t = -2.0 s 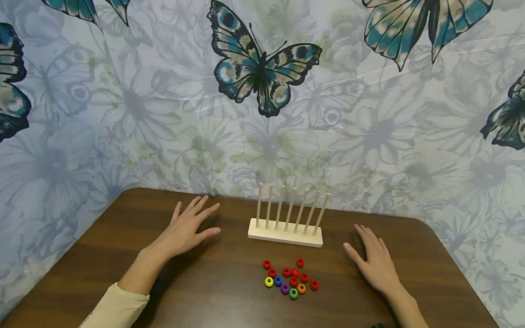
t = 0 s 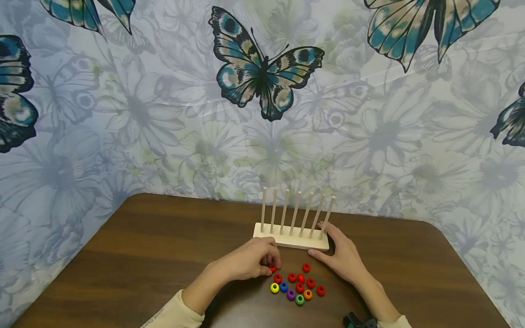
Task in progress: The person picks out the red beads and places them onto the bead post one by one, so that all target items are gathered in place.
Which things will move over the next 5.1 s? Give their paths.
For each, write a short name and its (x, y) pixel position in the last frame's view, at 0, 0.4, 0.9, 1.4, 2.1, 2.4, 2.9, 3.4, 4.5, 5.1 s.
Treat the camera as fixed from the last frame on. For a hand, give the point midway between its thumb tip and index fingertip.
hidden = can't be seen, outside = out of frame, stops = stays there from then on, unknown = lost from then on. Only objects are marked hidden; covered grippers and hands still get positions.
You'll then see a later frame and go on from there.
red bead: (272, 269) (273, 268) (278, 255) (293, 200) (287, 189) (287, 190) (280, 233) stops
left hand: (269, 271) (267, 269) (274, 258) (293, 203) (287, 190) (287, 189) (292, 196) (308, 223) (306, 271) (299, 263)

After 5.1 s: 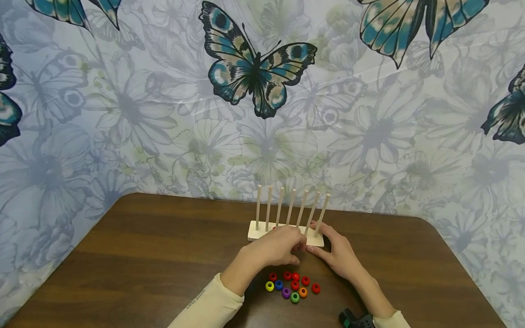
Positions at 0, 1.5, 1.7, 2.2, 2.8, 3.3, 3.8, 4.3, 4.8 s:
red bead: hidden (281, 189) (281, 188) (276, 227) stops
red bead: (287, 275) (287, 275) (287, 275) (287, 275) (287, 275) (287, 275) (290, 275) (286, 265) (290, 230)
left hand: (294, 261) (280, 190) (281, 188) (280, 188) (290, 216) (277, 256) (284, 277) (280, 267) (286, 231)

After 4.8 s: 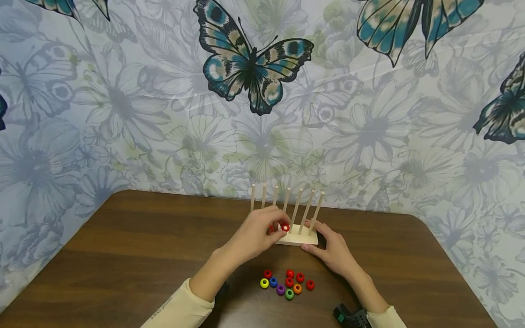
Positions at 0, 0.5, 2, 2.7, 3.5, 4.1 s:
red bead: (285, 228) (276, 182) hidden (271, 223) stops
red bead: (290, 273) (290, 273) (290, 273) (291, 269) (293, 263) (293, 243)
left hand: (281, 229) (273, 185) (296, 241) (291, 277) (287, 269) (287, 247)

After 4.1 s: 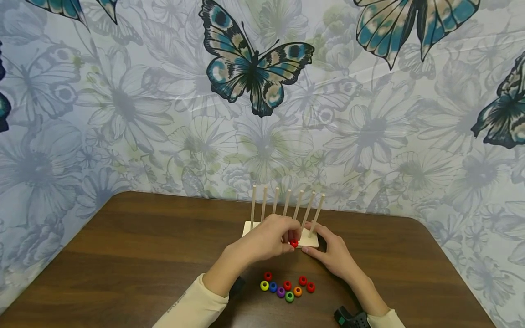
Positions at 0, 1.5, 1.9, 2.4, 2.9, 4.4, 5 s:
red bead: (294, 243) (277, 187) (272, 220) stops
red bead: (303, 281) (303, 281) (303, 281) (303, 281) (303, 281) (310, 263) (311, 224)
left hand: (288, 246) (274, 185) (275, 184) (295, 213) (301, 264) (306, 266) (309, 224)

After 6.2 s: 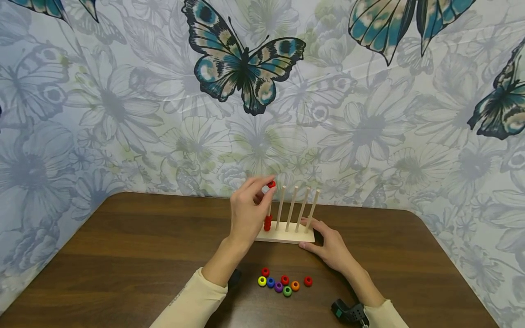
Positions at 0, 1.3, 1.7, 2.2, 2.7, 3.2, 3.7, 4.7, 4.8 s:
red bead: (271, 184) hidden hidden (270, 213) stops
red bead: (308, 282) (308, 282) (308, 282) (308, 282) (311, 280) (314, 279) (314, 257) (292, 204) (288, 198)
left hand: (269, 183) (299, 211) (306, 230) (312, 268) (312, 282) (308, 280) (308, 260) (289, 207) (286, 201)

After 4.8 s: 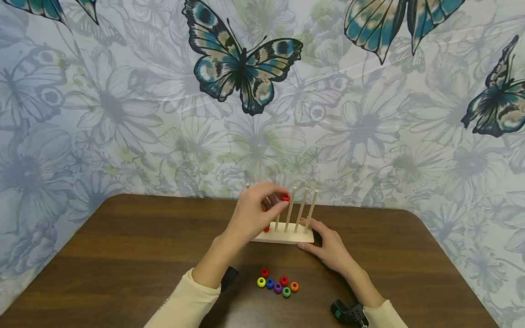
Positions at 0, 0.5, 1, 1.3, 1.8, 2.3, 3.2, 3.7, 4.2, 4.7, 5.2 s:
red bead: (285, 198) (270, 185) (270, 185) (269, 190) (268, 210) stops
red bead: (264, 272) (264, 272) (264, 272) (264, 272) (264, 272) (264, 272) (264, 273) (267, 267) (271, 236) (269, 201) (267, 185)
left hand: (282, 201) (267, 186) (266, 185) (265, 184) (270, 190) (262, 222) (263, 273) (262, 269) (267, 237) (266, 204) (266, 187)

